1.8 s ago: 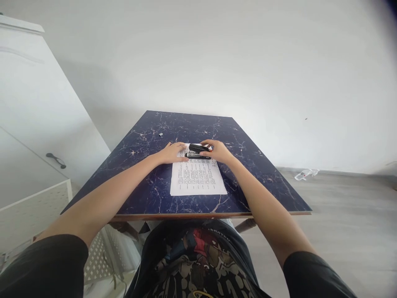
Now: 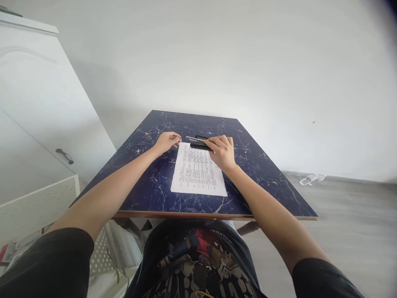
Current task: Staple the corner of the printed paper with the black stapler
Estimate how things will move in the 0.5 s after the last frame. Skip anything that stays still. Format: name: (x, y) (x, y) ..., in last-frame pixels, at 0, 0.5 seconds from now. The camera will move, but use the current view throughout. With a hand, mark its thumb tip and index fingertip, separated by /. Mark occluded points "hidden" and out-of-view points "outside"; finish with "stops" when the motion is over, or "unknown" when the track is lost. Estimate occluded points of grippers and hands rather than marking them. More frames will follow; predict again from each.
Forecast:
black stapler: (200, 143) (195, 157)
left hand: (180, 139)/(180, 139) (166, 136)/(170, 135)
right hand: (210, 146)/(203, 143) (198, 161)/(197, 154)

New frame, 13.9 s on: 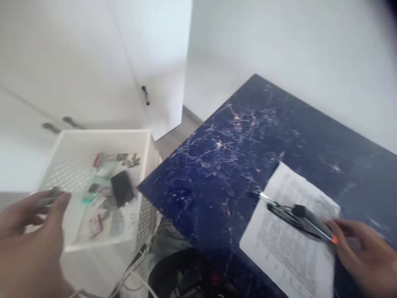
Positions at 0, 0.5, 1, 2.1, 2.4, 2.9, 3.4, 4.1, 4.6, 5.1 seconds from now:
black stapler: (303, 222) (303, 222) (303, 222) (303, 222) (303, 222) (303, 222) (304, 215) (288, 204) (284, 198) (290, 206)
strip of staples: hidden (292, 155) (341, 158) (287, 157) (293, 178) (285, 199) (281, 199) hidden hidden hidden
short piece of staple strip: hidden hidden outside (392, 196) (386, 196) outside stops

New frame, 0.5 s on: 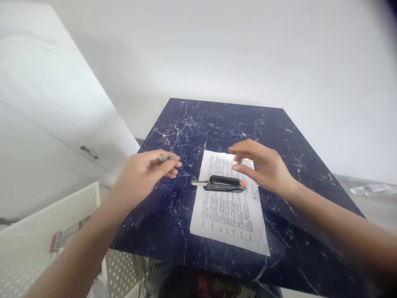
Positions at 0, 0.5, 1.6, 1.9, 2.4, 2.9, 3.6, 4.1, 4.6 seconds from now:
black stapler: (225, 184) (225, 184) (225, 184) (225, 184) (225, 184) (222, 184) (218, 181) (215, 178) (217, 182)
strip of staples: (164, 158) (196, 143) (192, 152) (196, 165) (201, 181) (201, 182) hidden hidden hidden
short piece of staple strip: hidden (235, 142) (270, 140) (270, 141) (275, 143) stops
left hand: (170, 160)/(172, 160) (211, 143)/(210, 148) (195, 155)/(193, 149) (199, 167)/(200, 164) (203, 187)/(207, 184) (204, 188)/(206, 184) (193, 189)/(203, 183) (208, 181)/(216, 178) (203, 181)/(213, 169)
right hand: (234, 168)/(230, 157) (240, 144)/(238, 144) (272, 133)/(279, 134) (276, 140)/(278, 139) (246, 157)/(243, 158) (225, 190)/(224, 172) (223, 190)/(224, 187) (224, 190)/(224, 188) (219, 192)/(212, 176)

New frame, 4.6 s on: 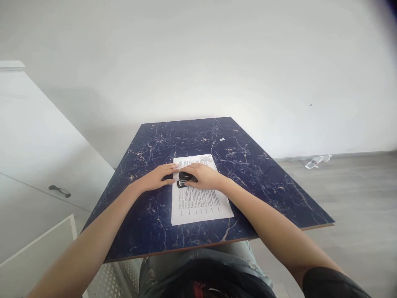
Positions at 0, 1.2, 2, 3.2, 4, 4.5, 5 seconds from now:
black stapler: (187, 179) (204, 160) (185, 178) (236, 167) (236, 167) (229, 167) (159, 187)
printed paper sheets: (199, 191) (199, 191) (199, 191) (199, 191) (199, 191) (235, 179) (166, 200)
left hand: (175, 181)/(182, 169) (172, 178)/(179, 170) (172, 171)/(177, 165) (125, 162)/(121, 171) (124, 163)/(121, 171) (124, 161)/(124, 168) unknown
right hand: (186, 184)/(179, 173) (205, 163)/(200, 156) (186, 182)/(185, 178) (250, 150)/(253, 157) (252, 149)/(254, 156) (228, 173)/(220, 161) (156, 194)/(155, 184)

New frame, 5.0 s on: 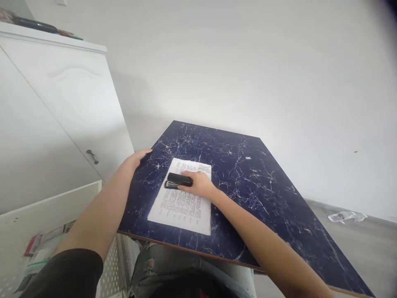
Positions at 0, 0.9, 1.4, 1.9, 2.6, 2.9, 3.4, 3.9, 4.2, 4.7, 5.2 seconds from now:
black stapler: (179, 181) (167, 177) (167, 177) (167, 177) (165, 176) (182, 182) (198, 194) (245, 176) (237, 178) (232, 175) (233, 174)
printed paper sheets: (184, 196) (170, 190) (170, 190) (170, 190) (169, 189) (187, 196) (207, 210) (203, 200) stops
right hand: (179, 187)/(178, 178) (251, 157)/(255, 155) (209, 158)/(207, 154) (176, 153)/(172, 146) (169, 184)/(166, 176) (186, 190)/(182, 181) (201, 200)/(196, 184) (248, 177)/(243, 172) (238, 180)/(234, 175) (230, 177)/(225, 168) (231, 176)/(225, 167)

